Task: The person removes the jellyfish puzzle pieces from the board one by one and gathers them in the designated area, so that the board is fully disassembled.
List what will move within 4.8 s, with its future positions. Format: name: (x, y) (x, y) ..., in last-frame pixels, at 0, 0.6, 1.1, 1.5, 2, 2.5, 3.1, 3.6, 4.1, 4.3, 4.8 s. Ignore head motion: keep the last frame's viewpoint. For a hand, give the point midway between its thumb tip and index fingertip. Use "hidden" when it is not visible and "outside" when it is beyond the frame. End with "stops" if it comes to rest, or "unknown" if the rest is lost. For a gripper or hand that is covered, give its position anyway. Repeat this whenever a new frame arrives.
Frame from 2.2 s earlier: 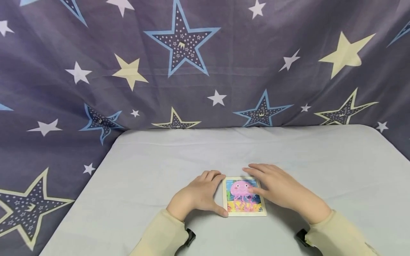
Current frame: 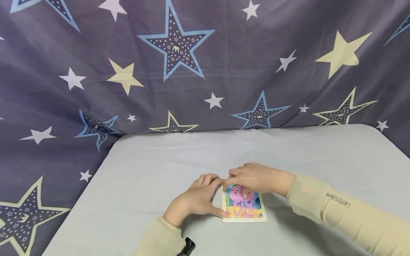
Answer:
right hand: (227, 195) (229, 195) (228, 194) (229, 192) (231, 184) (228, 188) (229, 189) (230, 189) (229, 191) (229, 191) (233, 186)

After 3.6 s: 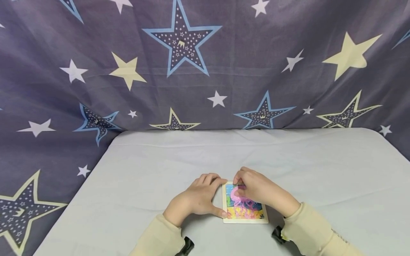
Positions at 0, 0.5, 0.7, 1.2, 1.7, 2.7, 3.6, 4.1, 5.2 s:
blue and pink corner puzzle piece: (230, 190) (230, 190) (231, 190) (235, 189) (245, 178) (267, 154) (271, 158) stops
right hand: (231, 190) (230, 191) (231, 191) (235, 186) (245, 174) (267, 153) (267, 153) (268, 152) (239, 179)

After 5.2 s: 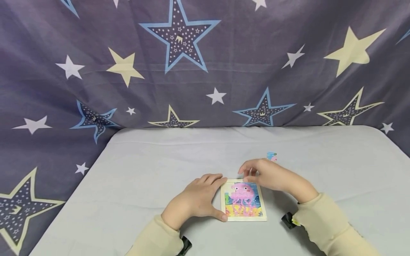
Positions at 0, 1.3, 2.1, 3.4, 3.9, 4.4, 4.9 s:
right hand: (238, 177) (233, 189) (233, 187) (237, 186) (237, 186) (238, 185) (242, 180)

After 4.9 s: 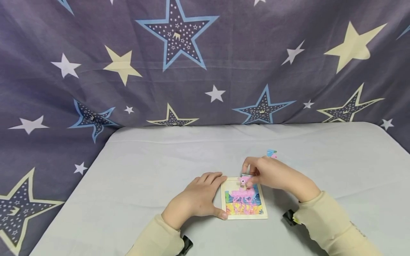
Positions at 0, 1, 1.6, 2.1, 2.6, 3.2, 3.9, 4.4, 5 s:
pink puzzle piece with jellyfish eyes: (246, 180) (268, 160) (282, 153) (292, 151) (291, 152) (288, 154) stops
right hand: (242, 178) (265, 162) (280, 155) (289, 151) (288, 150) (285, 153) (284, 152) (268, 153) (249, 169)

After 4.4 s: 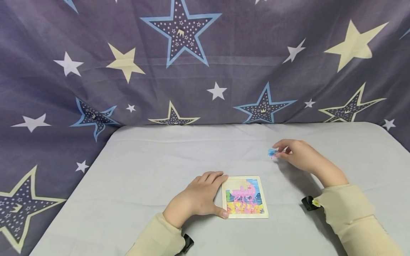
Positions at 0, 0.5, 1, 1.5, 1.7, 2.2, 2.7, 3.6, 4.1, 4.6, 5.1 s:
right hand: (269, 152) (251, 167) (248, 183) (247, 189) (246, 189) (246, 189) (246, 188) (247, 184) stops

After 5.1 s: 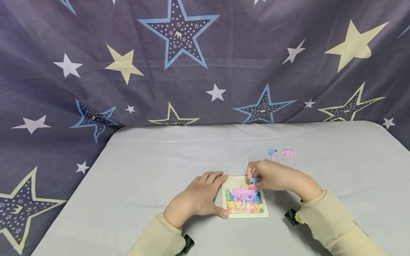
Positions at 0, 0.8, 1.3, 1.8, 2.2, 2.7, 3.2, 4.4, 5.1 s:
blue and pink corner puzzle piece: (255, 183) (256, 183) (264, 174) (278, 160) (286, 150) (298, 146) (302, 149) (304, 152) hidden
right hand: (248, 184) (248, 183) (256, 173) (269, 161) (277, 150) (289, 145) (296, 146) (298, 150) (276, 151)

